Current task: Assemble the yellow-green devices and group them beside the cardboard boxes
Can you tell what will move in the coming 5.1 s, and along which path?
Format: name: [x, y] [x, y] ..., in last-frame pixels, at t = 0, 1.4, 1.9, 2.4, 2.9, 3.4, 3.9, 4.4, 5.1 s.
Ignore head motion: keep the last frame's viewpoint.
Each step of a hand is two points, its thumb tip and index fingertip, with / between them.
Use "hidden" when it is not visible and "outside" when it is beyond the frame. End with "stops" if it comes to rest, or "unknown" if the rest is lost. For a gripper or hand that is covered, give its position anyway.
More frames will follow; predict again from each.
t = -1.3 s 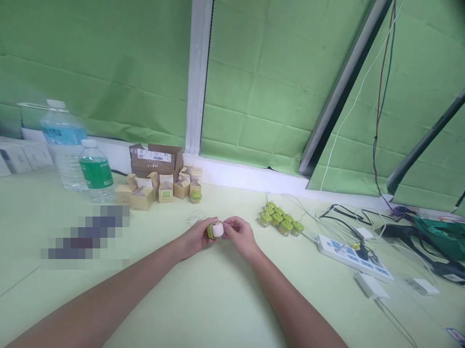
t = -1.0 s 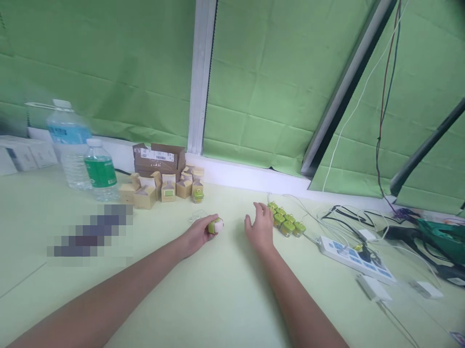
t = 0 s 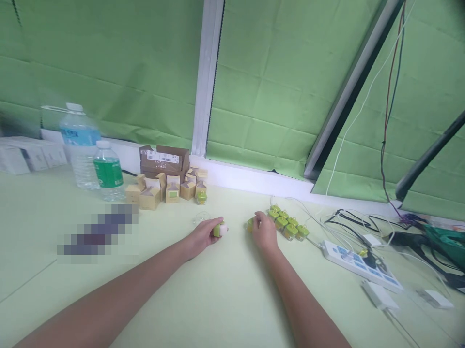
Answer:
yellow-green device with white cap: [219, 230] [221, 232] [227, 227] [208, 209] [202, 208] [206, 216] [204, 215] [191, 198] [189, 199]
yellow-green device: [251, 224] [257, 225] [257, 225] [257, 225] [257, 225] [257, 225] [257, 225] [244, 230] [225, 236]
clear plastic cover: [199, 221] [199, 221] [199, 221] [199, 221] [199, 221] [205, 223] [203, 220] [192, 202] [189, 204]
left hand: [224, 218]/[223, 223] [224, 218]/[225, 229] [225, 222]/[225, 228] [205, 202]/[206, 205] [197, 201]/[197, 205] [203, 208]/[202, 212] [207, 216]/[207, 211] [192, 201]/[193, 192] [231, 243]/[233, 232]
right hand: [257, 218]/[254, 214] [218, 242]/[216, 221] [224, 235]/[227, 219] [224, 236]/[229, 218] [231, 233]/[237, 219] [233, 233]/[240, 219] [233, 234]/[237, 220] [255, 216]/[257, 206] [228, 228]/[222, 228]

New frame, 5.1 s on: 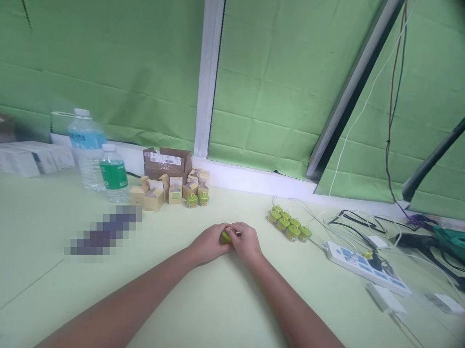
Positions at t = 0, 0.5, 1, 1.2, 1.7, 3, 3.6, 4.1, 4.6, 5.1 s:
yellow-green device: [226, 237] [243, 226] [233, 228] [227, 231] [230, 233] [230, 231] [227, 229] [226, 222] [229, 226] [228, 226]
small white cap: hidden [239, 226] [232, 233] [231, 236] [231, 239] [233, 234] [234, 230] [236, 228] [240, 230] hidden
left hand: [233, 244]/[235, 233] [222, 229]/[218, 219] [222, 231]/[232, 220] [222, 237]/[237, 226] [223, 239]/[237, 229] [227, 241]/[237, 226] [227, 237]/[233, 224] [229, 230]/[229, 218] [231, 235]/[232, 221] [229, 234]/[232, 222]
right hand: [230, 229]/[224, 229] [247, 220]/[244, 223] [233, 225]/[235, 228] [232, 224]/[230, 228] [227, 234]/[226, 234] [231, 235]/[231, 238] [231, 230]/[231, 235] [232, 227]/[234, 230] [244, 237]/[238, 223] [237, 230]/[231, 228]

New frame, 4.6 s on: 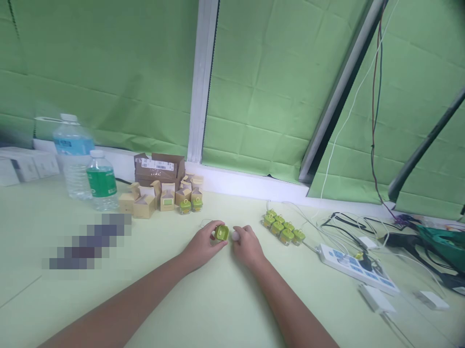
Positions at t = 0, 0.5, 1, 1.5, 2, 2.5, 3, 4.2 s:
yellow-green device: [222, 233] [221, 233] [224, 237] [225, 236] [224, 237] [221, 241] [219, 232] [218, 243]
left hand: [225, 241]/[225, 227] [223, 241]/[226, 228] [224, 244]/[233, 232] [221, 237]/[226, 240] [219, 240]/[224, 246] [224, 249]/[236, 235] [223, 239]/[225, 226] [221, 246]/[225, 246]
right hand: [238, 243]/[232, 229] [231, 236]/[225, 234] [228, 238]/[226, 241] [230, 235]/[228, 239] [228, 238]/[227, 241] [228, 243]/[228, 243] [236, 228]/[238, 231] [226, 242]/[223, 244]

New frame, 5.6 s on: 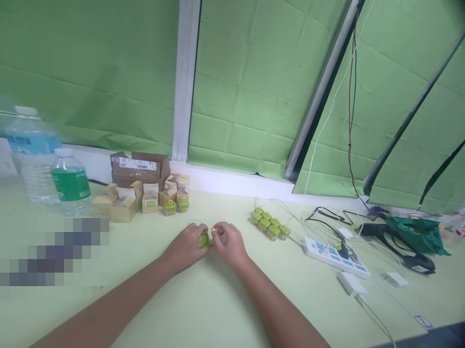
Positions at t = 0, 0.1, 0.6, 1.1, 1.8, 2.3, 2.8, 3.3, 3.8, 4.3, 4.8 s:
left hand: [210, 243]/[208, 236] [211, 241]/[209, 236] [208, 244]/[215, 235] [204, 245]/[215, 239] [204, 242]/[215, 238] [203, 244]/[214, 237] [207, 241]/[216, 233] stops
right hand: [216, 233]/[213, 230] [215, 234]/[212, 231] [212, 242]/[207, 242] [214, 245]/[209, 248] [213, 242]/[208, 245] [210, 243]/[206, 250] [212, 237]/[211, 233] [209, 237]/[205, 234] [207, 239]/[205, 236] [207, 241]/[205, 237] [209, 236]/[207, 235]

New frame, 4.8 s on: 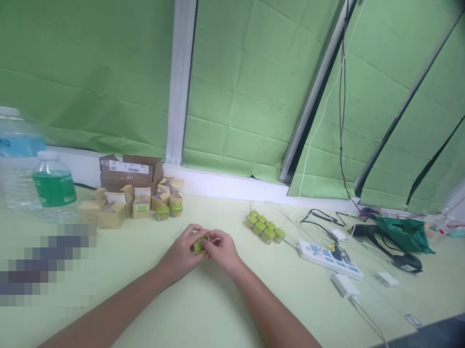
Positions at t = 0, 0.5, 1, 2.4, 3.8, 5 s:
small white cap: hidden [212, 245] [210, 235] [206, 233] [204, 241] [210, 235]
left hand: [204, 247]/[212, 235] [203, 243]/[204, 230] [201, 244]/[205, 233] [198, 242]/[201, 235] [202, 247]/[206, 243] [203, 231]/[209, 238]
right hand: [203, 242]/[201, 241] [214, 250]/[209, 238] [211, 242]/[206, 229] [204, 236]/[202, 237] [202, 243]/[197, 244] [205, 236]/[210, 233]

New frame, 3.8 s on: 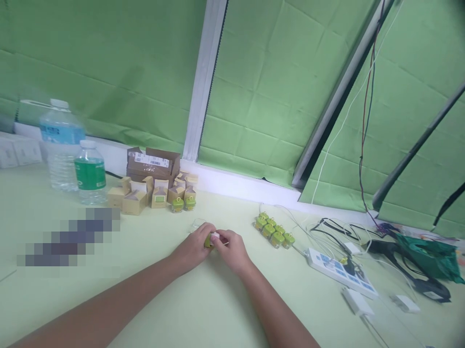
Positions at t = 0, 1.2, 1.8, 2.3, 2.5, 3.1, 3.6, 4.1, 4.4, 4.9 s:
yellow-green device: [209, 241] [215, 233] [213, 233] [213, 234] [212, 230] [198, 220] [199, 223] [201, 225] stops
left hand: [212, 241]/[217, 238] [216, 225]/[221, 233] [215, 225]/[218, 235] [214, 226]/[220, 233] [214, 225]/[219, 228] [203, 224]/[203, 214] [202, 228]/[205, 219] stops
right hand: [214, 237]/[209, 238] [217, 231]/[222, 229] [216, 232]/[221, 228] [215, 234]/[222, 227] [217, 233]/[222, 225] [223, 233]/[222, 227] [221, 235]/[220, 229] [221, 235]/[219, 229] [221, 235]/[219, 229] [226, 232]/[225, 226]

